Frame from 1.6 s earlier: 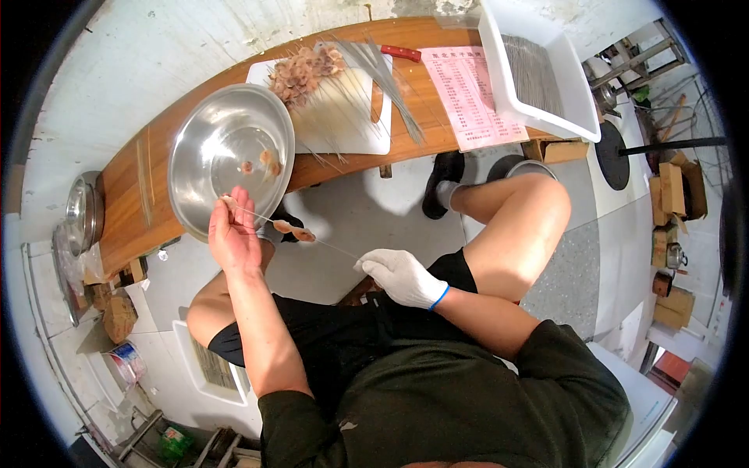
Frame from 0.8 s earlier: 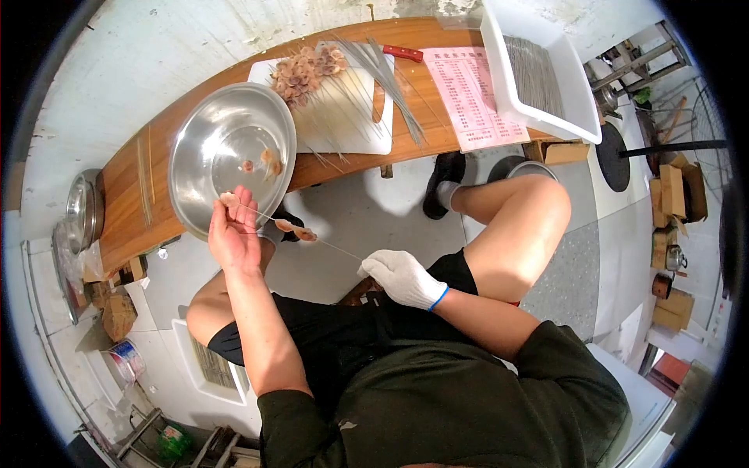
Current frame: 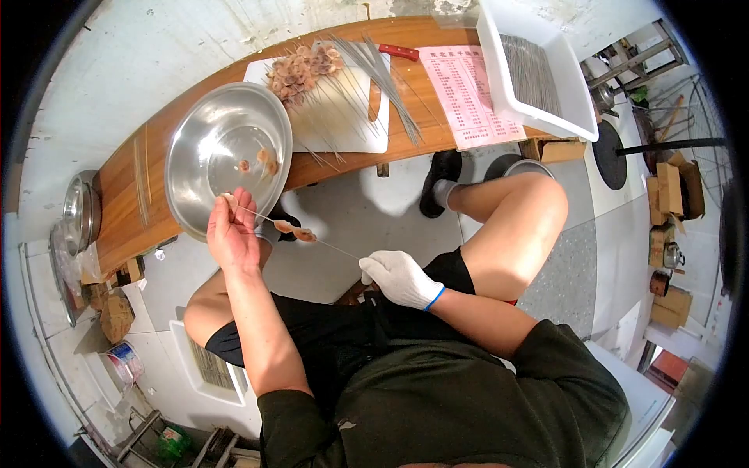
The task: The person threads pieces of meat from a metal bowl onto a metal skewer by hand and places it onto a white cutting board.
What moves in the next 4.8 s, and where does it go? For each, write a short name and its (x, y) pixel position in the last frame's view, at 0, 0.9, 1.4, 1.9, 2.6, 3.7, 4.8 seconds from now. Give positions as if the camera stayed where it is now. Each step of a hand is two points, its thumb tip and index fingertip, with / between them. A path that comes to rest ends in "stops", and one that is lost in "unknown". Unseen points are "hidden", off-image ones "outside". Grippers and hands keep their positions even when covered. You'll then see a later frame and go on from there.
metal skewer with meat pieces: (298, 233) (299, 238) (299, 238) (300, 240) (305, 242) (309, 244) (311, 241)
small piece of raw meat: (226, 197) (233, 201) (233, 202) (236, 202) (242, 205) (250, 204) (253, 205)
left hand: (218, 199)/(230, 195) (225, 202)/(236, 197) (225, 204)/(236, 197) (227, 204)/(237, 198) (234, 206)/(245, 202) (244, 207)/(254, 202) (245, 209)/(254, 203)
right hand: (366, 263)/(370, 279) (365, 269)/(370, 286) (364, 269)/(370, 285) (362, 270)/(374, 285) (366, 273)/(378, 294) stops

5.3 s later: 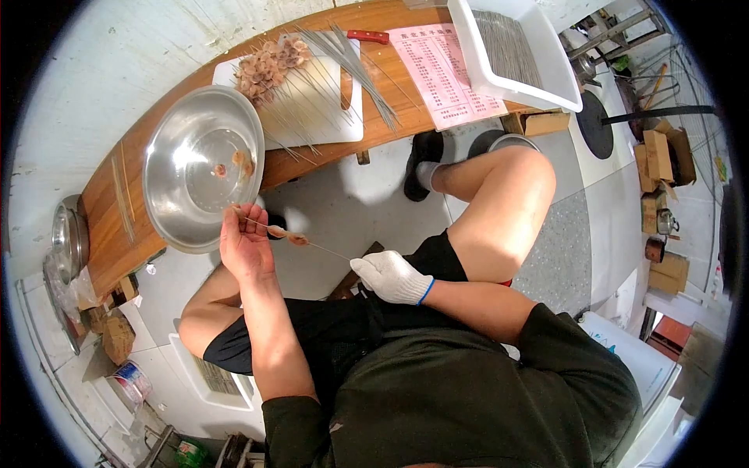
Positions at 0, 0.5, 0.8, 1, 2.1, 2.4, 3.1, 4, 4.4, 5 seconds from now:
metal skewer with meat pieces: (295, 239) (297, 237) (298, 237) (299, 237) (303, 234) (303, 234) (305, 232) (294, 208) (306, 74) hidden
small piece of raw meat: (233, 208) (237, 208) (242, 208) (244, 208) (258, 207) (262, 208) (270, 211) (252, 182) hidden hidden
left hand: (227, 213)/(236, 206) (231, 212)/(242, 205) (235, 211)/(247, 205) (237, 211)/(248, 205) (248, 209)/(261, 204) (252, 209)/(264, 204) (260, 208)/(270, 203) (271, 200)/(275, 187) (265, 206)/(270, 198) (265, 202)/(272, 194)
right hand: (355, 263)/(372, 282) (356, 263)/(372, 281) (357, 262)/(373, 281) (357, 261)/(373, 280) (357, 259)/(373, 281) (357, 260)/(373, 281) (357, 258)/(372, 280) (358, 238)/(356, 238) (343, 107)/(341, 106) (321, 103)/(324, 90)

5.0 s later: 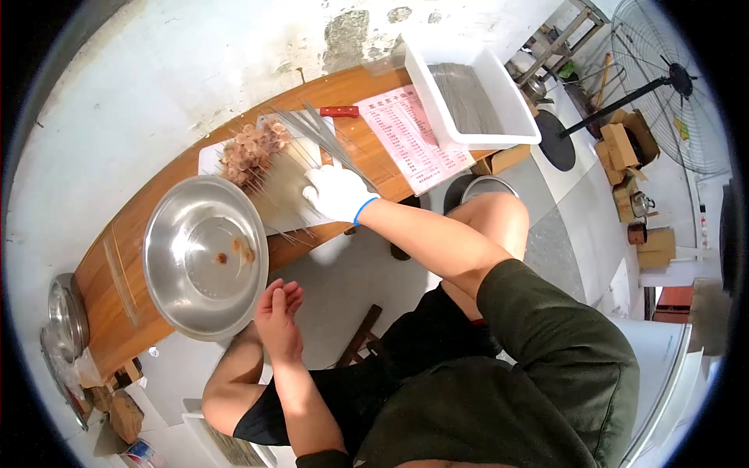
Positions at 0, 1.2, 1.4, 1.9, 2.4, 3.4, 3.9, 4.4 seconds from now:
thin metal skewer: hidden hidden hidden hidden hidden (290, 251) (318, 144) (322, 151)
left hand: (276, 289)/(281, 280) (281, 290)/(287, 281) (282, 289)/(288, 279) (285, 289)/(291, 281) (293, 276)/(299, 270) (273, 242)/(287, 234) (269, 252)/(281, 247) (295, 261)/(306, 258)
right hand: (311, 189)/(311, 175) (356, 166)/(362, 161) (359, 165)/(364, 164) (356, 165)/(364, 167) (359, 172)/(364, 187) (357, 261)/(358, 270) (351, 176)/(358, 176) (359, 184)/(363, 175)

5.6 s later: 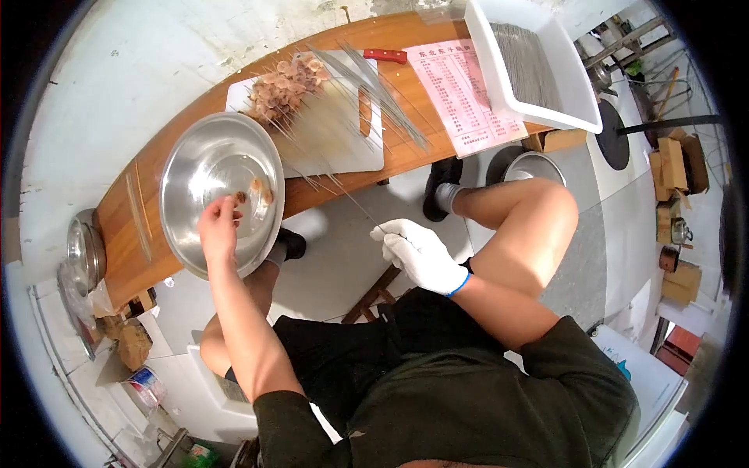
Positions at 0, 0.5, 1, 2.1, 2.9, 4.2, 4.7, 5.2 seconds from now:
thin metal skewer: (337, 181) (327, 182) (324, 186) (318, 189) (311, 194) (392, 137) (376, 153) (296, 202)
pale piece of raw meat: (266, 195) (266, 195) (255, 193) (251, 201) (365, 246) (384, 222) (380, 235) (349, 264)
left hand: (229, 197)/(235, 199) (241, 190)/(241, 191) (245, 183)/(244, 185) (247, 193)/(250, 194) (355, 247)/(356, 238) (375, 377)/(379, 384) outside (345, 259)/(341, 241)
right hand: (389, 240)/(378, 236) (390, 240)/(380, 238) (386, 239)/(376, 237) (371, 239)/(369, 229) (374, 251)/(371, 237) (391, 209)/(382, 215) (385, 219)/(376, 224) (359, 262)/(354, 259)

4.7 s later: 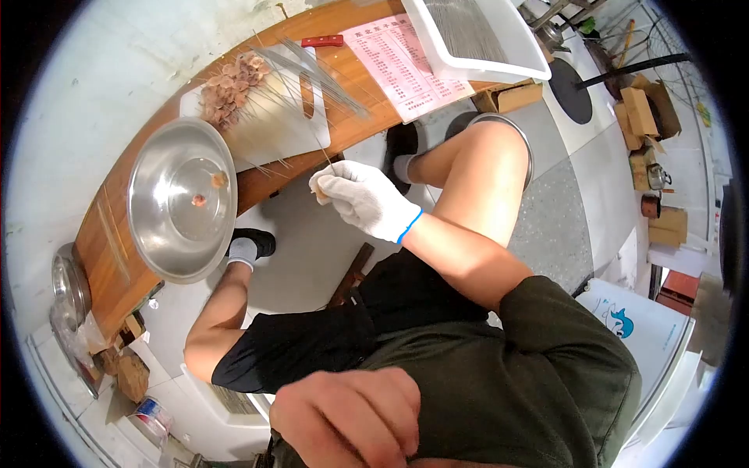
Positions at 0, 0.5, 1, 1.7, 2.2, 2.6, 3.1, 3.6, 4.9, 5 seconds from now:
thin metal skewer: (307, 119) (240, 180) (241, 174) (241, 242) (237, 254) stops
pale piece of raw meat: (321, 197) (299, 233) (297, 232) (183, 248) (167, 258) (163, 257) (160, 259) (168, 260) stops
left hand: outside (297, 231)/(292, 216) (298, 236)/(294, 220) (177, 256)/(179, 239) (159, 265)/(161, 248) (159, 265)/(160, 250) (157, 268)/(159, 253) (164, 270)/(166, 258) stops
right hand: (325, 181)/(318, 189) (307, 229)/(304, 229) (306, 217)/(298, 221) (318, 252)/(306, 243) (320, 258)/(310, 249) stops

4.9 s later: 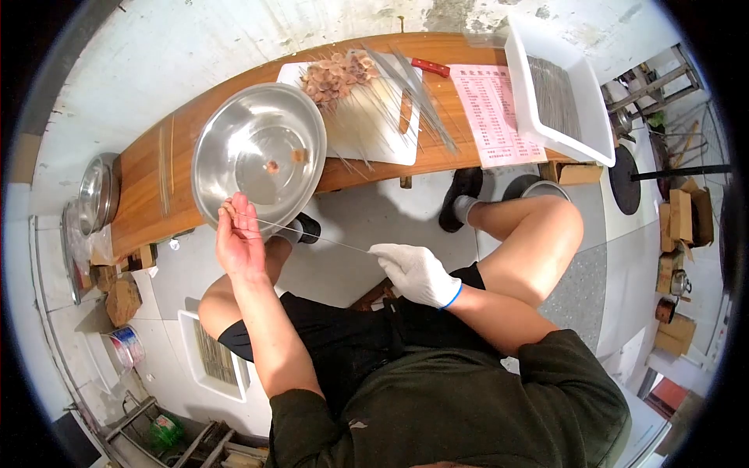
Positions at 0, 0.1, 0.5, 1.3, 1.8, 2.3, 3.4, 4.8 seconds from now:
pale piece of raw meat: (226, 206) (226, 206) (227, 209) (226, 207) (226, 206) (231, 209) (235, 205) (242, 206)
left hand: (219, 213)/(227, 201) (220, 214)/(228, 201) (221, 216)/(228, 205) (219, 214)/(226, 201) (219, 212)/(223, 194) (219, 213)/(230, 192) (225, 210)/(235, 199) (231, 208)/(244, 202)
right hand: (385, 263)/(377, 250) (385, 263)/(378, 251) (385, 267)/(377, 254) (385, 269)/(378, 257) (386, 265)/(378, 252) (387, 265)/(379, 252) (386, 267)/(379, 257) (387, 274)/(378, 266)

